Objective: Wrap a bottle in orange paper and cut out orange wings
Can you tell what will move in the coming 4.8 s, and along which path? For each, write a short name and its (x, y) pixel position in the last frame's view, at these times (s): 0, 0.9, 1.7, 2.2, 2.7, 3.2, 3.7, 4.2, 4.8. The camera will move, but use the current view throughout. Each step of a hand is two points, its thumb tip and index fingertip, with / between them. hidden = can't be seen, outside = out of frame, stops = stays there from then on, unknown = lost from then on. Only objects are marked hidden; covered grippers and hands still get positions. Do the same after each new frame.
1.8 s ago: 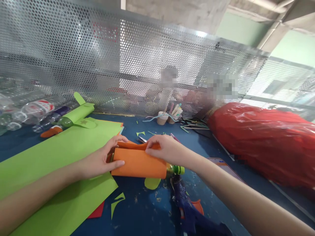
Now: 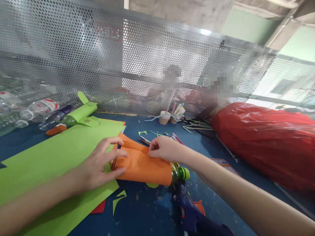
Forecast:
left hand: (122, 165)/(127, 159) (132, 175)/(139, 165) (132, 173)/(140, 162) (133, 173)/(140, 162) (133, 176)/(139, 165) (129, 173)/(135, 171) (124, 178)/(131, 161) (124, 171)/(130, 159) (124, 168)/(131, 160)
right hand: (152, 155)/(151, 157) (148, 148)/(144, 144) (150, 151)/(142, 153) (151, 153)/(144, 157) (153, 166)/(144, 162) (156, 179)/(144, 170) (166, 184)/(149, 175) (168, 176)/(154, 171) (181, 170)/(172, 170)

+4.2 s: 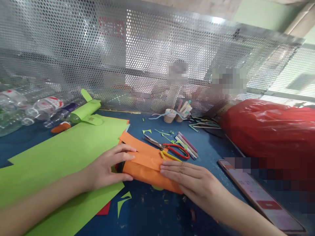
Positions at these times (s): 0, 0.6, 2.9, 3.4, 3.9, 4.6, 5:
green-capped bottle with orange paper sleeve: (155, 171) (159, 171) (160, 156) (160, 167) (169, 174) (174, 166) (175, 164)
left hand: (129, 172)/(135, 160) (129, 169)/(136, 160) (140, 165)/(137, 141) (145, 154)/(144, 153) (172, 176)/(165, 155) (169, 180)/(163, 156) (151, 155)/(161, 155)
right hand: (176, 180)/(161, 174) (191, 175)/(181, 174) (189, 154)/(195, 133) (187, 157)/(194, 133) (176, 175)/(172, 150) (188, 151)/(177, 146) (193, 144)/(181, 142)

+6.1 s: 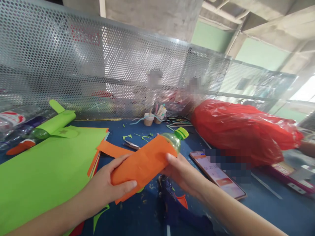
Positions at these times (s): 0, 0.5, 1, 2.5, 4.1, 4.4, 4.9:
green-capped bottle with orange paper sleeve: (147, 165) (151, 155) (151, 155) (145, 168) (131, 150) (131, 154) (132, 156)
blue hot glue gun: (173, 207) (173, 207) (173, 207) (173, 207) hidden (169, 166) (167, 169)
left hand: (139, 177)/(134, 157) (135, 173)/(133, 154) (124, 158)/(131, 151) unknown
right hand: (167, 151)/(152, 145) (166, 139)/(160, 139) (167, 137)/(158, 138) (162, 147)/(154, 141) unknown

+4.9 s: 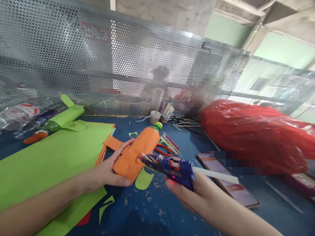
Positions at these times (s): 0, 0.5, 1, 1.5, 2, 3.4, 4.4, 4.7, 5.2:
green-capped bottle with orange paper sleeve: (138, 153) (139, 156) (139, 156) (139, 157) (138, 158) hidden (132, 146) (138, 155) (143, 171)
blue hot glue gun: (175, 169) (177, 161) (177, 157) (171, 165) (178, 151) (171, 172) (179, 185) (177, 194) (177, 194)
right hand: (164, 181)/(168, 191) (165, 170)/(166, 177) (166, 165)/(172, 174) (162, 174)/(171, 187) (166, 159)/(180, 175) (161, 186)/(173, 201) (180, 186)/(180, 173) (147, 160)/(144, 143) (140, 169)/(144, 151)

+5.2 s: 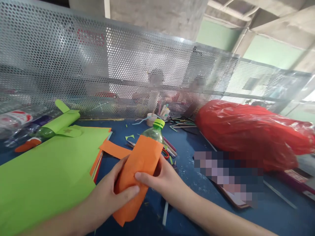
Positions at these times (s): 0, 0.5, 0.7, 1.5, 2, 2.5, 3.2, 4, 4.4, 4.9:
green-capped bottle with orange paper sleeve: (138, 174) (136, 177) (136, 179) (134, 187) (142, 163) (142, 166) (144, 156) (143, 161) (143, 164) (143, 161)
left hand: (141, 183)/(136, 156) (139, 183)/(138, 164) (141, 184)/(140, 167) (140, 182)/(139, 162) (136, 175)/(133, 155) (137, 185)/(135, 157) (135, 184)/(128, 149) (138, 193)/(135, 153) (137, 193)/(131, 154) (129, 177)/(127, 151)
right hand: (135, 174)/(140, 155) (145, 154)/(142, 149) (148, 150)/(145, 147) (139, 165)/(145, 148) (148, 148)/(150, 141) (142, 168)/(148, 147) (145, 164)/(147, 144) (143, 170)/(146, 148) (158, 147)/(154, 139) (151, 164)/(153, 143)

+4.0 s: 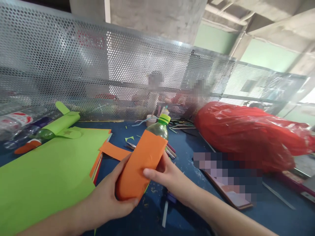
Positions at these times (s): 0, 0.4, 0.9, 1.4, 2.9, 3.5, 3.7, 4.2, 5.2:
green-capped bottle with orange paper sleeve: (143, 163) (144, 165) (144, 162) (144, 162) (146, 156) (136, 142) (122, 132) (122, 131) (121, 129)
blue hot glue gun: (173, 198) (173, 198) (173, 198) (173, 198) (173, 198) (173, 198) (173, 198) (179, 194) (175, 186)
scissors with red and yellow handles: (154, 167) (154, 167) (154, 167) (154, 167) (154, 167) (154, 167) (154, 167) (154, 167) (147, 154)
left hand: (137, 194)/(134, 154) (137, 194)/(131, 156) (129, 178)/(126, 153) (134, 184)/(124, 152) (130, 179)/(128, 153) (119, 148)/(117, 135) (111, 140)/(106, 130) unknown
right hand: (143, 171)/(146, 149) (158, 148)/(153, 140) (151, 165)/(152, 144) (165, 140)/(154, 139) (162, 139)/(157, 138) (154, 152)/(148, 149) (164, 170)/(166, 171) (182, 203)/(180, 186) (159, 163)/(150, 157)

